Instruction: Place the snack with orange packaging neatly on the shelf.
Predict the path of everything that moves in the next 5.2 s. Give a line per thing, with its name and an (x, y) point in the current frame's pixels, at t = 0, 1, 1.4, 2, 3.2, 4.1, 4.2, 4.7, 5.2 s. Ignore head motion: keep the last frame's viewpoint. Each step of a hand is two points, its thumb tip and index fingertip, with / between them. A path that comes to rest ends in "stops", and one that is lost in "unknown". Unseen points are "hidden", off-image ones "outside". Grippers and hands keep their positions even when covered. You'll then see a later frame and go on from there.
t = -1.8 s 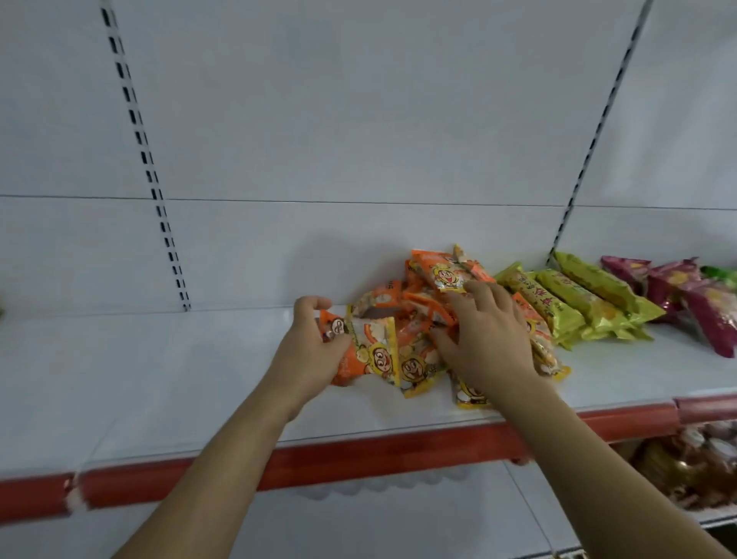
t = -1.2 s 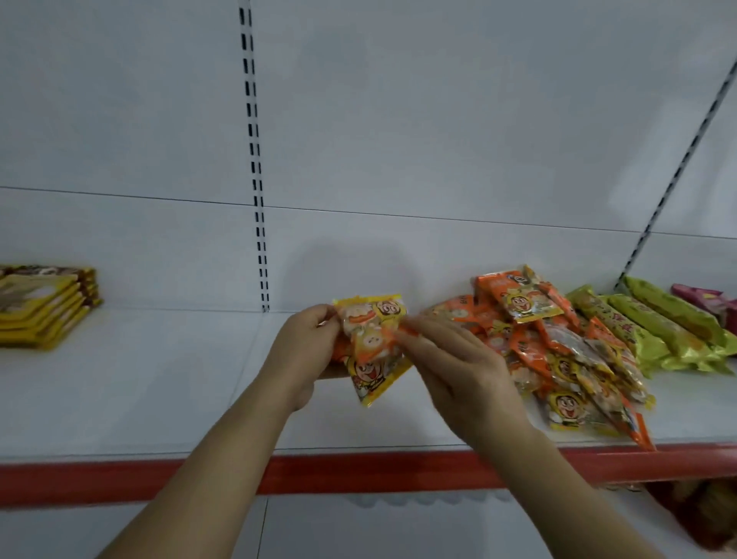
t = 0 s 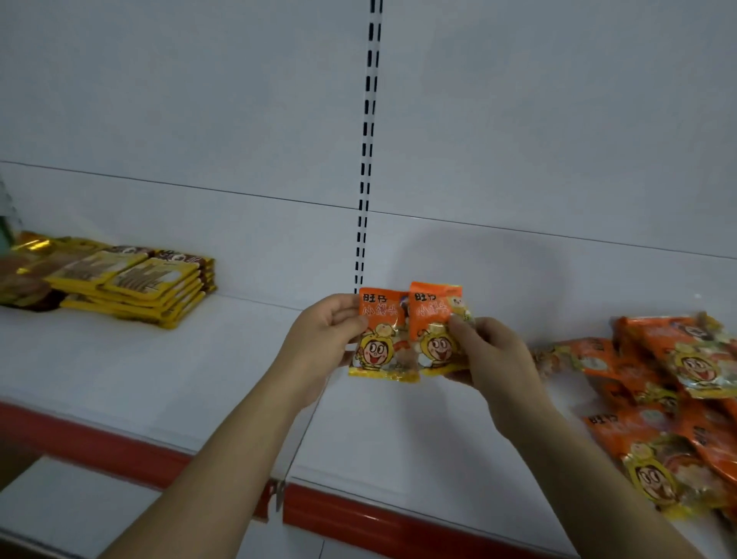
orange snack packet with panda: (382, 335) (285, 300) (254, 289) stops
orange snack packet: (438, 328) (225, 295) (213, 301) (197, 302) (209, 314) hidden hidden hidden hidden
left hand: (362, 319)/(370, 302) (230, 330)/(233, 289) (214, 335)/(228, 313) (204, 338)/(218, 300) (513, 364)/(498, 326) outside outside outside outside
right hand: (451, 315)/(448, 332) (253, 291)/(251, 305) (230, 311)/(240, 329) (220, 316)/(245, 295) (524, 375)/(554, 332) outside outside outside outside

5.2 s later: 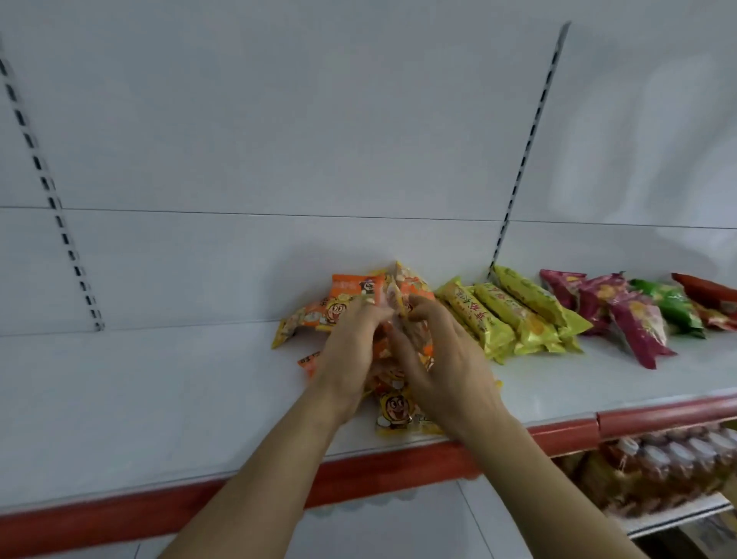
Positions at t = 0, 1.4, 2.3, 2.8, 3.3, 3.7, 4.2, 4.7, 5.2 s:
orange snack packet with pink circle: (382, 311) (293, 290) (342, 296) (337, 317) (353, 327) (335, 326) (319, 328) (32, 390) outside
orange snack packet: (409, 328) (352, 305) (366, 302) (347, 306) (352, 301) (343, 307) (331, 306) (86, 346) outside
orange snack packet: hidden hidden (408, 320) (370, 323) (371, 307) (382, 342) (351, 303) (120, 334) outside
orange snack packet with blue patch: hidden hidden hidden (473, 378) (463, 373) (457, 370) (380, 324) (171, 368) outside
left hand: (390, 305)/(406, 316) (336, 302)/(345, 293) (420, 328)/(415, 322) (376, 327)/(374, 314) (396, 335)/(394, 321) (385, 336)/(374, 313) (368, 331)/(371, 317) (136, 353)/(149, 336) outside
right hand: (393, 335)/(407, 317) (342, 323)/(377, 294) (435, 310)/(455, 280) (477, 343)/(479, 358) (427, 358)/(409, 370) (457, 396)/(462, 355) (376, 348)/(391, 340) (182, 370)/(210, 327) outside

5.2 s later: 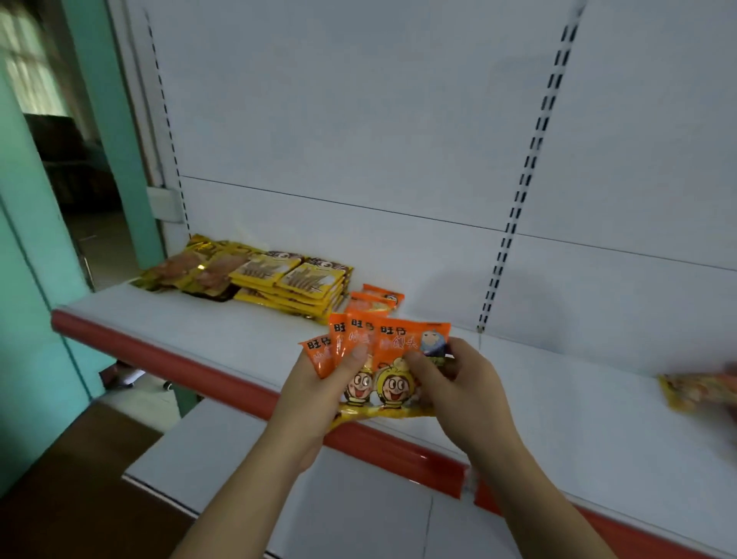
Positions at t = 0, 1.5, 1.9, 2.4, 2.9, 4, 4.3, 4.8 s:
orange snack packet with pink circle: (321, 355) (290, 313) (300, 335) (289, 330) (284, 330) (307, 342) (303, 335) (375, 311)
orange snack packet: (340, 331) hidden (331, 317) (334, 309) (324, 305) (344, 312) stops
orange snack packet: (360, 357) (311, 303) (331, 334) (319, 337) (314, 338) (341, 329) (349, 327) (349, 327)
orange snack packet with blue patch: (408, 367) (317, 328) (352, 344) (346, 349) (355, 342) (330, 378) stops
left hand: (367, 342)/(369, 333) (303, 296)/(314, 296) (311, 313)/(320, 313) (299, 301)/(302, 308) (286, 302)/(290, 300) (309, 309)/(321, 309) (307, 303)/(315, 305) (355, 273)/(360, 283)
right hand: (413, 346)/(416, 346) (327, 308)/(327, 324) (367, 329)/(362, 347) (364, 332)/(363, 352) (374, 320)/(371, 349) (346, 315)/(346, 304) (351, 293)/(358, 285) (389, 301)/(400, 302)

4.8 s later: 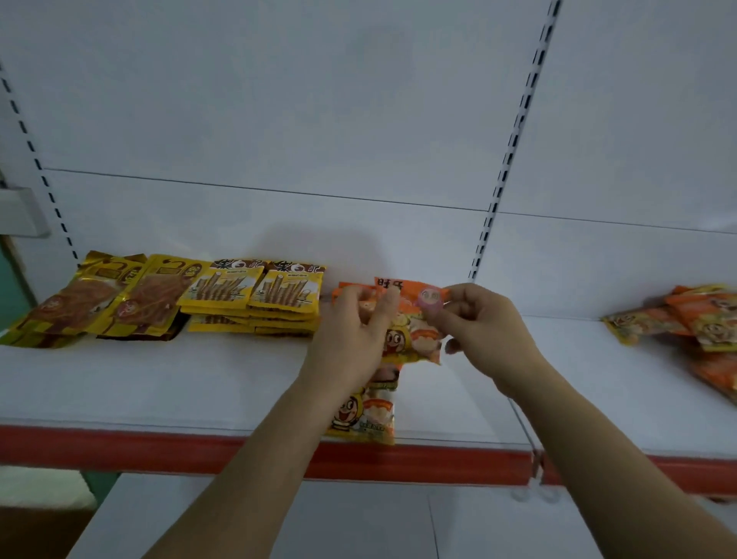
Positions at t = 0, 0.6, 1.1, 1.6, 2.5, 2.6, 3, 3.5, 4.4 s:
orange snack packet with pink circle: hidden hidden hidden outside outside outside outside outside (730, 331)
orange snack packet with panda: hidden hidden hidden hidden outside outside outside outside (729, 317)
left hand: (396, 284)/(388, 292) (407, 360)/(372, 334) (440, 336)/(400, 303) (682, 364)/(634, 323) outside outside (697, 316)/(687, 314) (726, 315)/(703, 314) (712, 312)/(681, 306)
right hand: (425, 306)/(432, 305) (430, 295)/(434, 302) (458, 302)/(474, 279) (709, 361)/(718, 337) outside outside outside outside outside

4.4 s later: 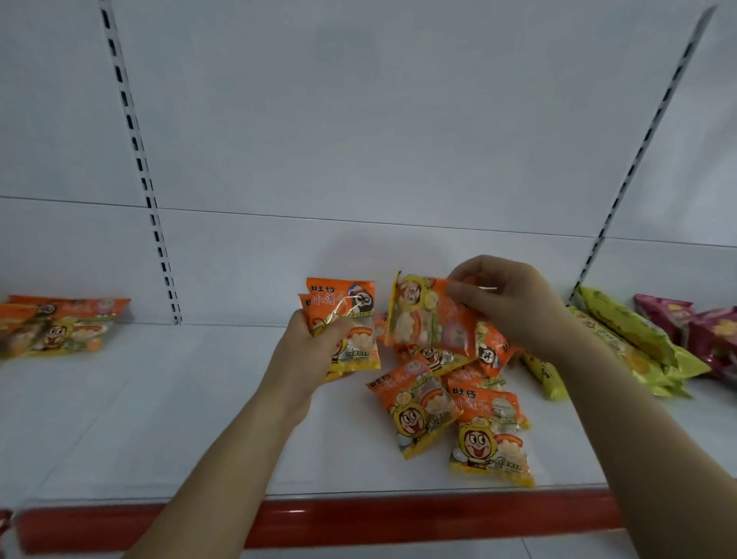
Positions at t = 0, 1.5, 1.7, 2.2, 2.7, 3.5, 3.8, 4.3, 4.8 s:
orange snack packet with pink circle: (322, 340) (276, 335) (226, 356) outside outside outside outside outside outside
orange snack packet with panda: (344, 323) (295, 313) (251, 329) outside outside outside outside outside outside
orange snack packet with pink circle: (431, 315) (322, 327) (280, 338) (8, 374) outside outside (27, 315) (14, 364) hidden
orange snack packet: (415, 406) (362, 343) (318, 356) (149, 343) (55, 351) (40, 336) (34, 331) stops
left hand: (356, 317)/(347, 309) (320, 321)/(304, 318) (295, 342)/(268, 334) outside outside outside outside outside outside
right hand: (450, 282)/(448, 282) (371, 327)/(385, 335) (318, 340)/(338, 356) (152, 327)/(156, 351) (61, 334)/(73, 347) outside (17, 309)/(36, 338) (27, 339)/(65, 353) outside

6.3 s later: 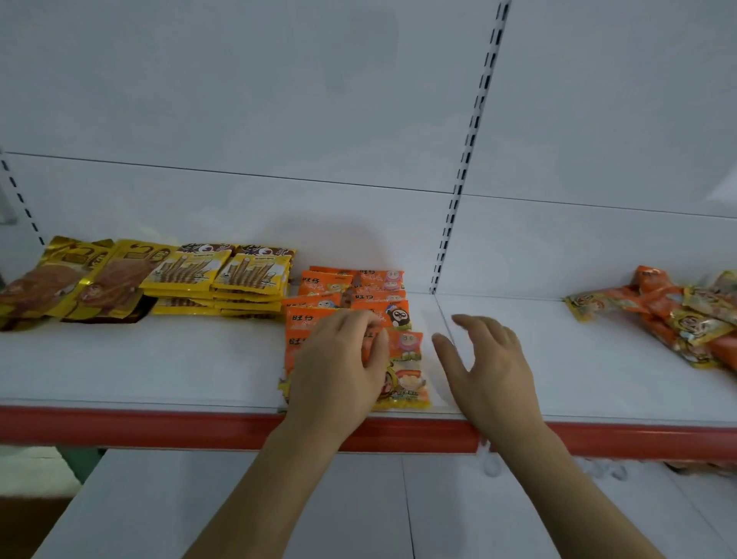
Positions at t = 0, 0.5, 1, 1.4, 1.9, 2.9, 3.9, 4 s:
orange snack packet: hidden outside outside outside outside outside (619, 304) (608, 303)
orange snack packet with panda: hidden (709, 308) (709, 308) (709, 308) (735, 305) (684, 333) (585, 329) (574, 325)
orange snack packet: (602, 303) (602, 303) (602, 303) (602, 303) (602, 303) hidden (635, 293) (669, 301)
left hand: (383, 332)/(378, 326) (617, 346)/(575, 313) outside outside (704, 314)/(698, 313) (701, 304)/(680, 309) (602, 312)/(592, 309) (590, 309)/(581, 305)
right hand: (437, 338)/(454, 322) (647, 364)/(659, 334) outside outside outside outside/(718, 329) (677, 293)/(655, 286) (709, 287)/(689, 279)

